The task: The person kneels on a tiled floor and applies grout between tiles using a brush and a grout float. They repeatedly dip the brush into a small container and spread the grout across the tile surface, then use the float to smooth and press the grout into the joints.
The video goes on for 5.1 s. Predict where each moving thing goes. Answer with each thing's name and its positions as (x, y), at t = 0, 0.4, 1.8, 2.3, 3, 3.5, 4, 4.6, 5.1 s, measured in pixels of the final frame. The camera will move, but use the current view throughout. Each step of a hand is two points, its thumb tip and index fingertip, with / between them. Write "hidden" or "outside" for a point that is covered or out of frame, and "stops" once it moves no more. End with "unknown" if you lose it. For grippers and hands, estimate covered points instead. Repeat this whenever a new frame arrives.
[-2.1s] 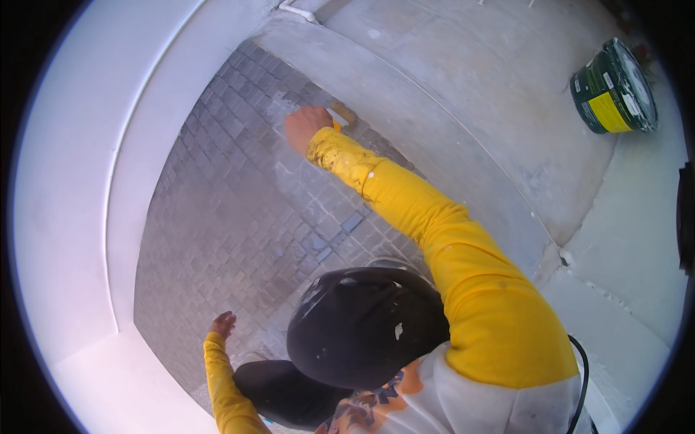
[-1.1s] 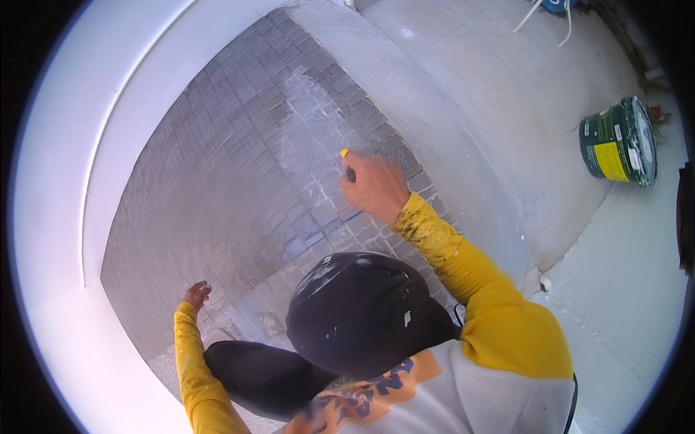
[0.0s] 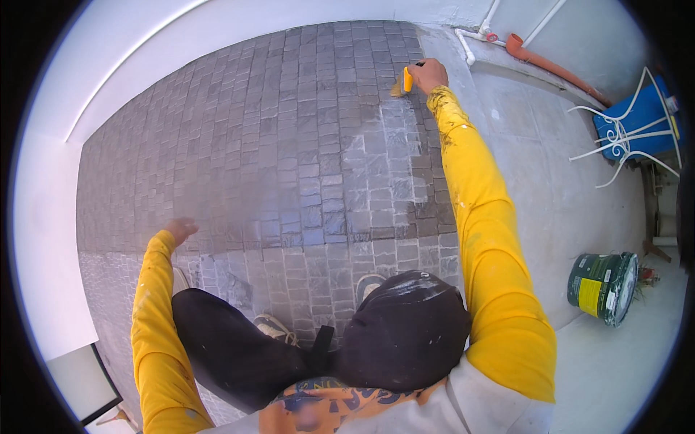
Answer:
yellow-handled paintbrush: (407, 79) (414, 83) (343, 87) (360, 138) (377, 221) stops
flat rectangular metal scraper: (236, 289) (236, 289) (236, 289) (236, 289) (236, 295) (273, 195) (362, 131) (349, 126) (349, 125)
left hand: (196, 228)/(192, 221) (198, 229)/(193, 222) (193, 226)/(188, 217) (202, 265)/(191, 250) (237, 292)/(226, 294) (237, 262)/(237, 245) (241, 385)/(237, 379) (233, 377)/(228, 371) (228, 371)/(223, 364)
right hand: (411, 68)/(418, 68) (415, 72)/(422, 78) (350, 88)/(346, 85) (367, 145)/(370, 134) (341, 262)/(333, 245) (293, 182)/(292, 174) (366, 119)/(359, 112) (357, 120)/(352, 114) (359, 117)/(352, 112)

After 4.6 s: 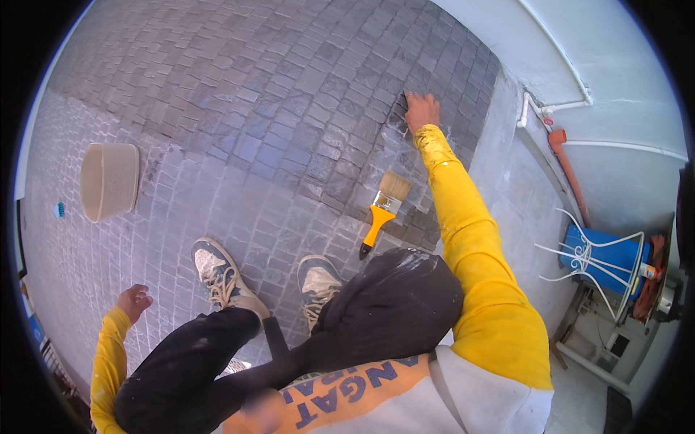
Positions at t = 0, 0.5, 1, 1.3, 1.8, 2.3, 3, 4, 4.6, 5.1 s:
left hand: (149, 301)/(145, 290) (146, 293)/(142, 281) (144, 290)/(140, 278) (143, 291)/(139, 280) (142, 291)/(138, 280) (142, 291)/(138, 280) (139, 289)/(138, 278) (136, 292)/(134, 282) (135, 293)/(134, 284) (135, 301)/(133, 293)
right hand: (411, 105)/(408, 97) (414, 105)/(409, 95) (414, 103)/(411, 99) (415, 103)/(411, 96) (413, 102)/(410, 99) (422, 111)/(417, 98) (421, 107)/(415, 100) (423, 110)/(414, 96) (426, 107)/(417, 94) (425, 104)/(418, 92)

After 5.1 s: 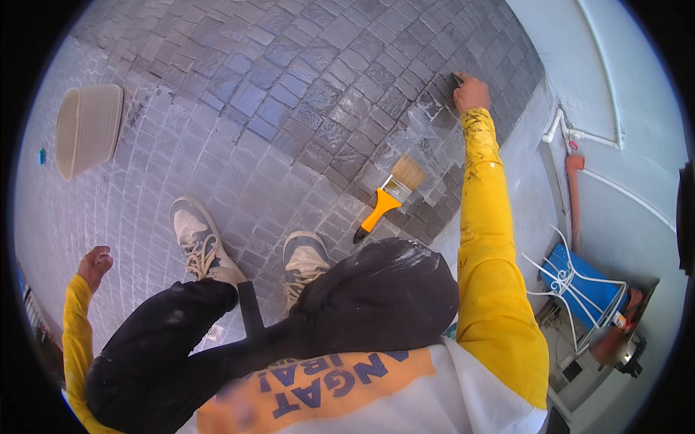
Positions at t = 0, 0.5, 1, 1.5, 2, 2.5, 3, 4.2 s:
flat rectangular metal scraper: (452, 85) (450, 85) (448, 85) (446, 87) (439, 94) (436, 100) (447, 89) (283, 190)
left hand: (108, 261)/(108, 249) (107, 258)/(106, 248) (106, 255)/(105, 245) (107, 259)/(106, 249) (106, 255)/(106, 245) (105, 257)/(105, 246) (112, 257)/(109, 247) (194, 169)/(203, 151)
right hand: (462, 91)/(457, 75) (462, 90)/(458, 74) (460, 90)/(456, 75) (464, 96)/(462, 76) (451, 104)/(448, 84) (446, 111)/(443, 88) (454, 96)/(451, 77) (308, 188)/(310, 181)

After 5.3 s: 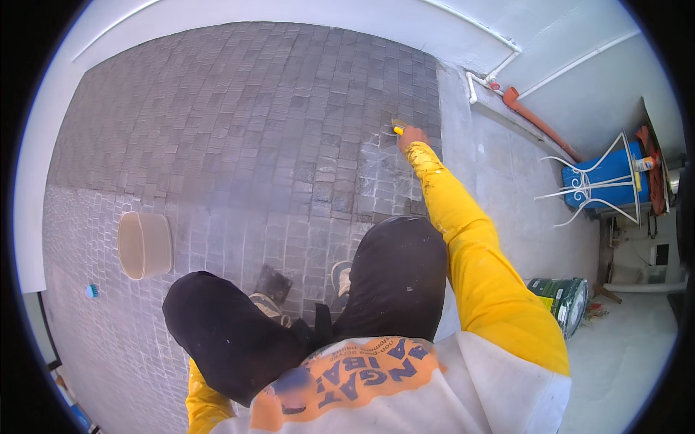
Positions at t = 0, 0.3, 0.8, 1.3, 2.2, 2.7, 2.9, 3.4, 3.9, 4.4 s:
yellow-handled paintbrush: (399, 129) (374, 123) (342, 114) (111, 220) (137, 246) (162, 178) (334, 98) (384, 175) (435, 142) (429, 183)
left hand: (222, 290)/(206, 276) (211, 293)/(195, 281) (194, 316)/(180, 320) (198, 355)/(197, 369) (199, 356)/(198, 369) (197, 344)/(191, 354) (197, 342)/(189, 349) (134, 307)/(123, 305) (169, 161)/(173, 153) (240, 198)/(244, 189)
right hand: (401, 138)/(402, 132) (384, 120)/(384, 117) (353, 112)/(354, 111) (108, 200)/(114, 190) (155, 221)/(158, 226) (210, 160)/(201, 178) (440, 103)/(399, 96) (376, 199)/(377, 189) (445, 142)/(444, 138) (440, 177)/(434, 172)

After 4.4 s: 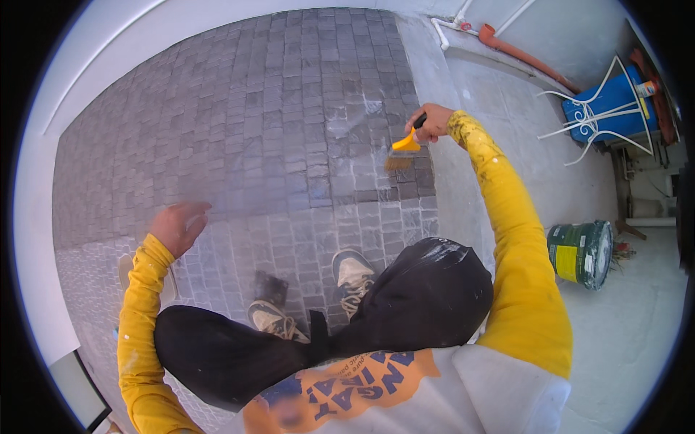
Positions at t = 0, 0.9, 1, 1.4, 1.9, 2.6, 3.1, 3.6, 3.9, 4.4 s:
yellow-handled paintbrush: (405, 146) (387, 92) (392, 86) (362, 74) (360, 118) (365, 101) (409, 136) (368, 157) (369, 160) (354, 115)
left hand: (202, 219)/(205, 209) (197, 223)/(200, 212) (194, 222)/(198, 210) (195, 223)/(198, 214) (197, 221)/(201, 208) (189, 221)/(190, 206) (183, 229)/(186, 215) (185, 229)/(188, 214) (183, 234)/(184, 218) (213, 270)/(208, 247)
right hand: (418, 137)/(411, 133) (395, 74)/(400, 81) (395, 70)/(400, 72) (365, 76)/(367, 71) (366, 101)/(367, 101) (354, 109)/(361, 102) (420, 128)/(419, 128) (365, 173)/(368, 167) (378, 174)/(379, 165) (355, 121)/(361, 113)

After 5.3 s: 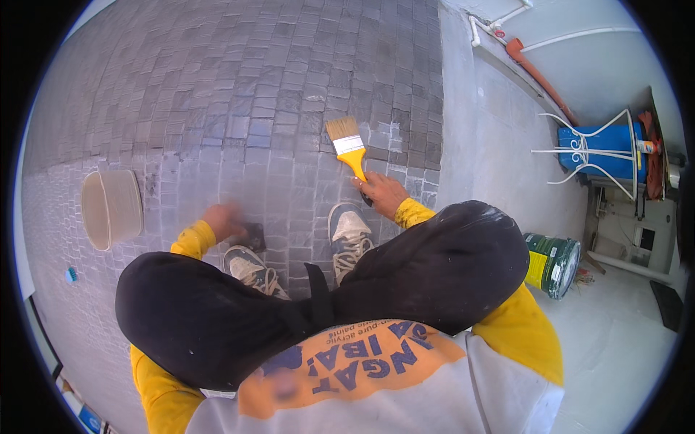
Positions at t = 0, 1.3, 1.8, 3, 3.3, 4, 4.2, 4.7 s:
flat rectangular metal scraper: (250, 235) (384, 58) (387, 85) (384, 94) (441, 115) (459, 164) (443, 154) (435, 134)
left hand: (243, 234)/(234, 221) (171, 192)/(167, 178) (168, 190)/(165, 178) (168, 189)/(164, 177) (167, 187)/(165, 176) (169, 180)/(167, 170) (168, 183)/(166, 173) (162, 188)/(160, 177)
right hand: (371, 196)/(356, 181) (395, 62)/(396, 54) (395, 92)/(399, 87) (381, 103)/(384, 105) (438, 125)/(441, 130) (451, 177)/(451, 182) (438, 160)/(440, 167) (430, 136)/(429, 141)

